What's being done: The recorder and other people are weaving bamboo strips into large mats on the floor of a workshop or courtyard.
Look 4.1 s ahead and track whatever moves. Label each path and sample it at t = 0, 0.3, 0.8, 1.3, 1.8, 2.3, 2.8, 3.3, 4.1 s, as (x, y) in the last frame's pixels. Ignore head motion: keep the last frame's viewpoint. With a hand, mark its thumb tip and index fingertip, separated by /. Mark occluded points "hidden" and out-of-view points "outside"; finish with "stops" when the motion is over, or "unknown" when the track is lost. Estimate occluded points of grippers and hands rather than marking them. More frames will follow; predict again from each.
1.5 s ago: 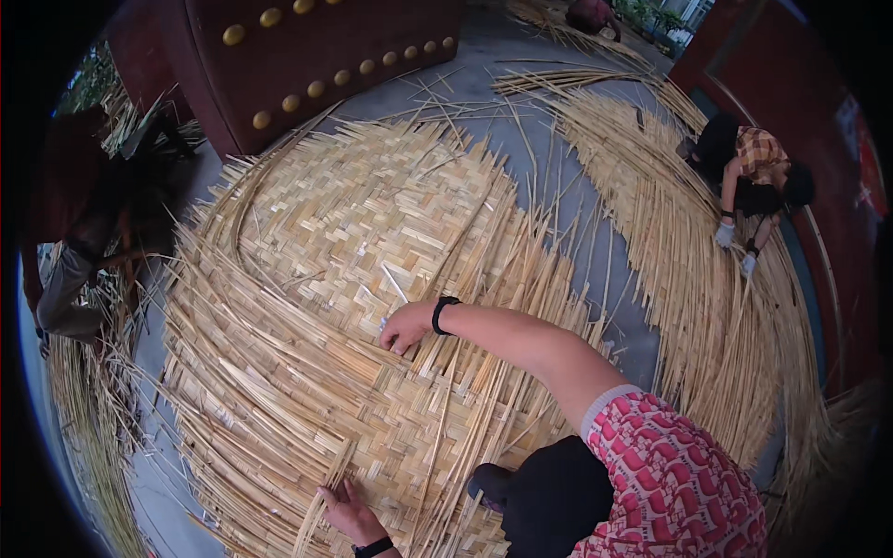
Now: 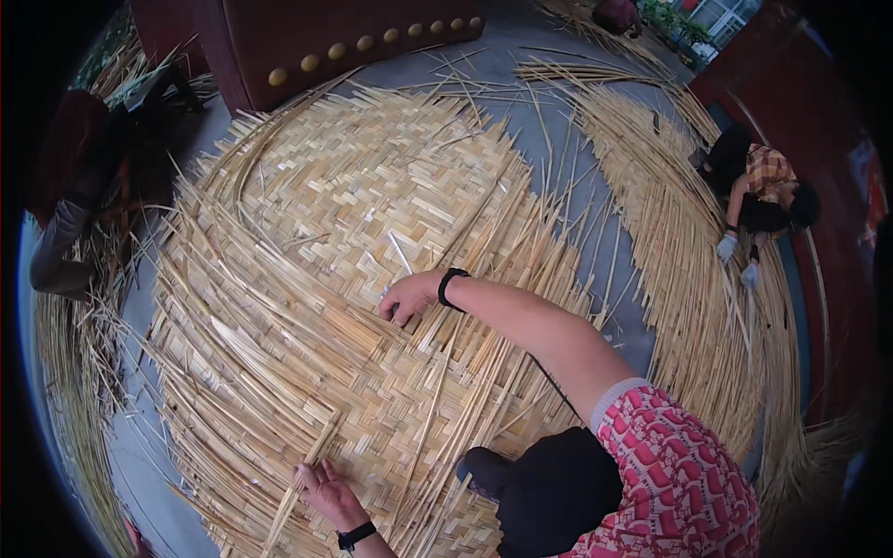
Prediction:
long flat bamboo strip: (303, 474) (302, 477) (375, 525) (316, 298) (307, 506) (264, 545) (264, 545) outside (239, 386)
left hand: (296, 464)/(298, 460) (302, 460)/(295, 461) (289, 424)/(292, 414) (317, 422)/(302, 405) (321, 470)/(307, 462) unknown
right hand: (400, 329)/(391, 322) (415, 311)/(409, 303) (359, 426)/(355, 424) (339, 405)/(338, 396) (337, 411)/(325, 403) (276, 457)/(261, 473) (327, 339)/(289, 317) (326, 503)/(281, 489) (300, 428)/(302, 422)

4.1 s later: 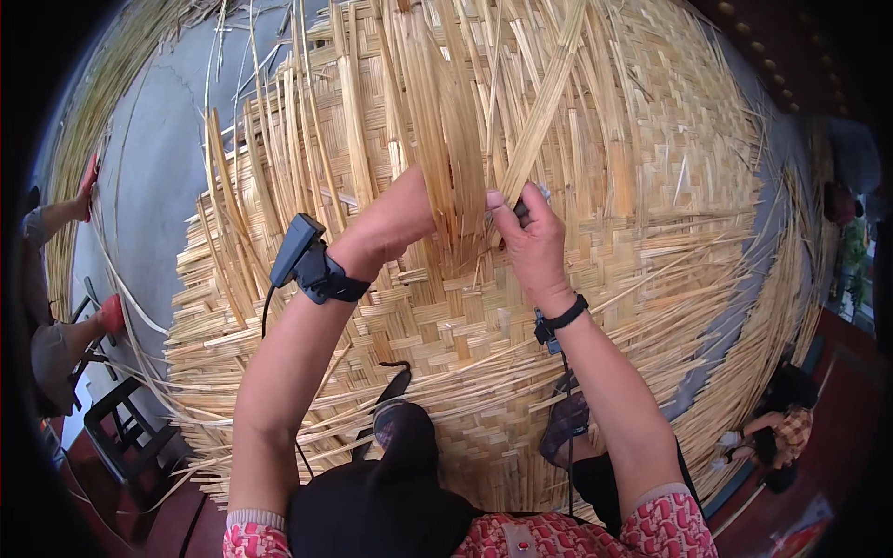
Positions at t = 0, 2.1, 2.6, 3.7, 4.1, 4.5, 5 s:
long flat bamboo strip: (541, 112) (290, 322) (288, 333) (231, 289) (229, 323) (209, 291) (231, 348)
left hand: (489, 190)/(479, 180) (365, 277)/(364, 262) (348, 222)/(338, 234) (253, 308)/(244, 286) (243, 292)/(242, 277) (274, 239)/(271, 222) (296, 262)/(295, 239)
right hand: (495, 207)/(501, 204) (533, 157)/(513, 154) (436, 281)/(438, 272) (415, 243)/(409, 231) (292, 250)/(301, 239) (322, 279)/(325, 267) (338, 312)/(331, 300)

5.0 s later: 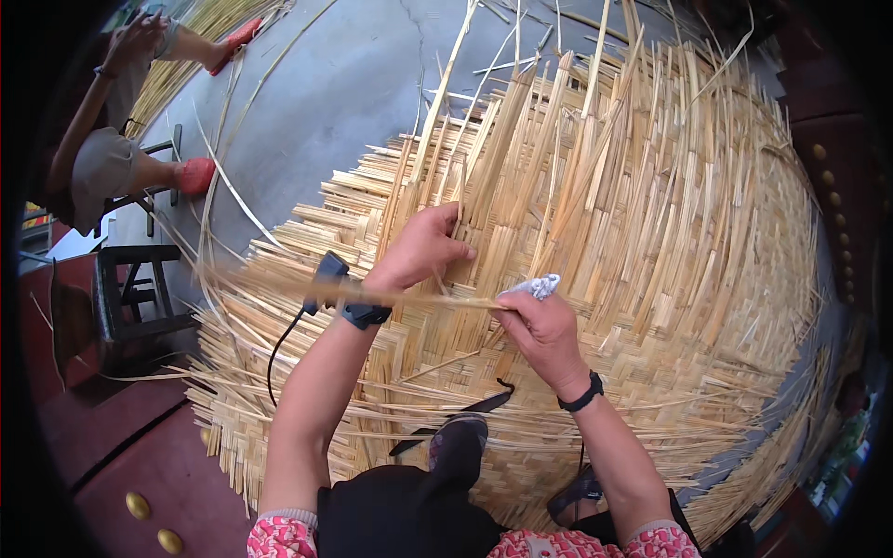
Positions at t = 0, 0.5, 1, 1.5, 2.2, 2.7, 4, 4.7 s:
dark-bladed weaving knife: (459, 416) (459, 416) (459, 416) (459, 416) (459, 416) (467, 415) (493, 229) (508, 253)
long flat bamboo strip: (370, 296) (367, 264) (371, 344) (378, 174) (376, 268) hidden hidden hidden
short thin bamboo strip: hidden hidden hidden hidden hidden (467, 185) (492, 39) (401, 133)
left hand: (470, 253)/(477, 232) (420, 268)/(419, 259) (406, 219)/(407, 201) (417, 241)/(424, 212) (321, 224)/(306, 207) (461, 241)/(464, 222) (484, 93)/(485, 84) (442, 238)/(447, 230)
right hand: (499, 319)/(503, 306) (493, 260)/(494, 250) (424, 298)/(426, 289) (436, 251)/(435, 243) (488, 403)/(479, 394) (510, 403)/(508, 399) (545, 285)/(521, 239) (534, 314)/(532, 278)

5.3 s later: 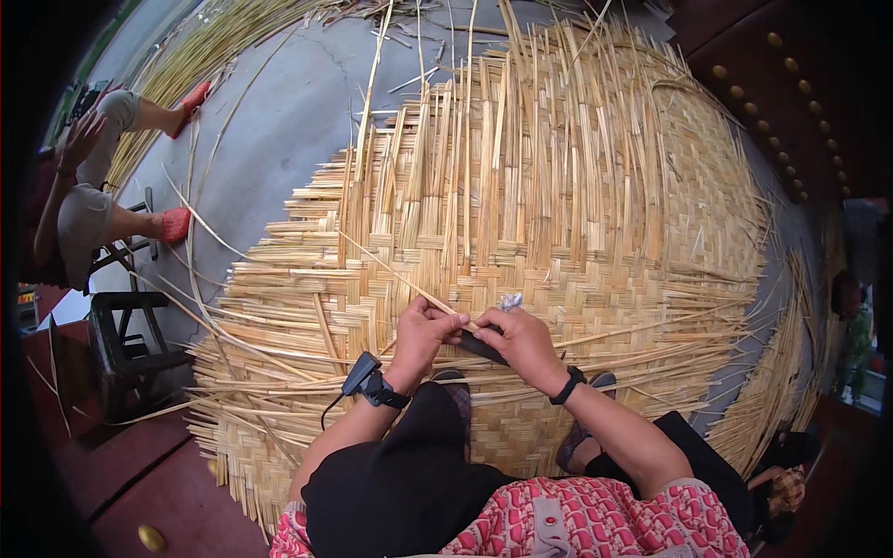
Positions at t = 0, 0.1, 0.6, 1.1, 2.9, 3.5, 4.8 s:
dark-bladed weaving knife: (484, 349) (484, 349) (510, 322) stops
short thin bamboo strip: (412, 283) (410, 284) (429, 203) (480, 182) hidden hidden hidden
long flat bamboo strip: hidden hidden hidden hidden hidden (553, 366) (448, 231)
left hand: (464, 312)/(452, 307) (464, 315)/(452, 310) (352, 239)/(351, 230) (378, 299)/(378, 287) (459, 333)/(459, 305) (504, 459)/(519, 433) (403, 219)/(394, 209)
right hand: (482, 329)/(488, 321) (480, 333)/(486, 327) (439, 299)/(438, 296) (410, 243)/(409, 239) (596, 338)/(593, 333) (636, 386)/(641, 379) (551, 292)/(548, 283)

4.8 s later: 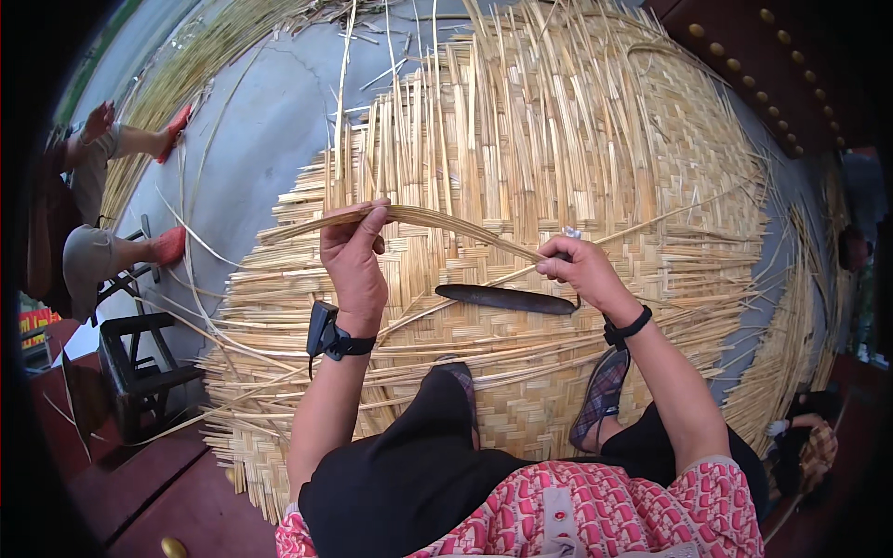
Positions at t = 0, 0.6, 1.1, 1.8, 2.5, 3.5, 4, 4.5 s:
long flat bamboo strip: (426, 218) (582, 120) (625, 131) (508, 92) (348, 237) (348, 272) (352, 182) (315, 254)
left hand: (378, 211)/(368, 202) (433, 196)/(426, 196) (425, 149)/(468, 151) (443, 157)/(416, 136) (376, 191)/(384, 189) (409, 203)/(404, 192) (404, 223)/(402, 189) (320, 241)/(320, 228)
right hand: (539, 267)/(536, 259) (614, 226)/(615, 223) (590, 219)/(593, 218) (513, 191)/(513, 183) (416, 203)/(416, 184) (439, 232)/(437, 223) (424, 212)/(428, 206) (373, 233)/(369, 223)

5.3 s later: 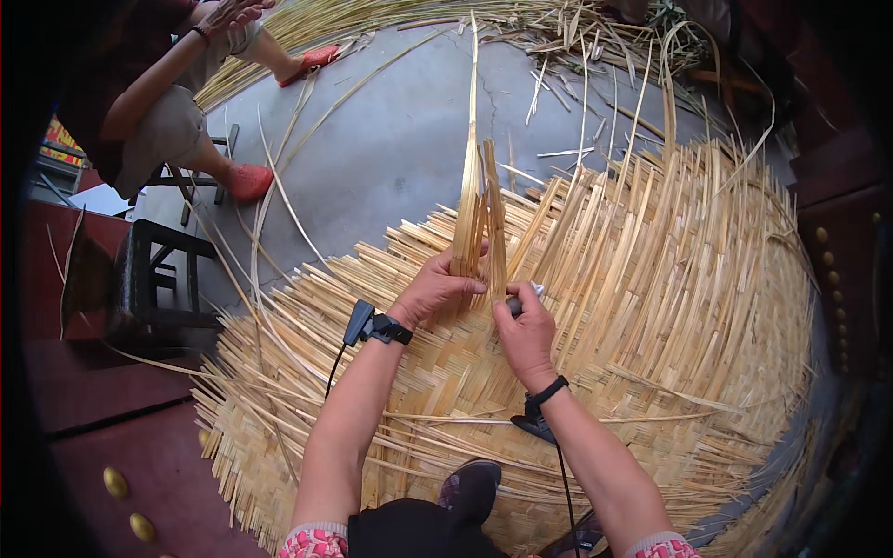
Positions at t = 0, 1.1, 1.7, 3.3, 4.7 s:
long flat bamboo strip: (497, 230) (430, 281) hidden hidden hidden
left hand: (483, 286)/(488, 257) (418, 296)/(398, 272) (504, 347)/(493, 305) (507, 346)/(506, 305) unknown
right hand: (500, 303)/(506, 296) (541, 329)/(542, 295) (522, 284)/(516, 284) (633, 379)/(642, 379) (700, 401)/(702, 410)

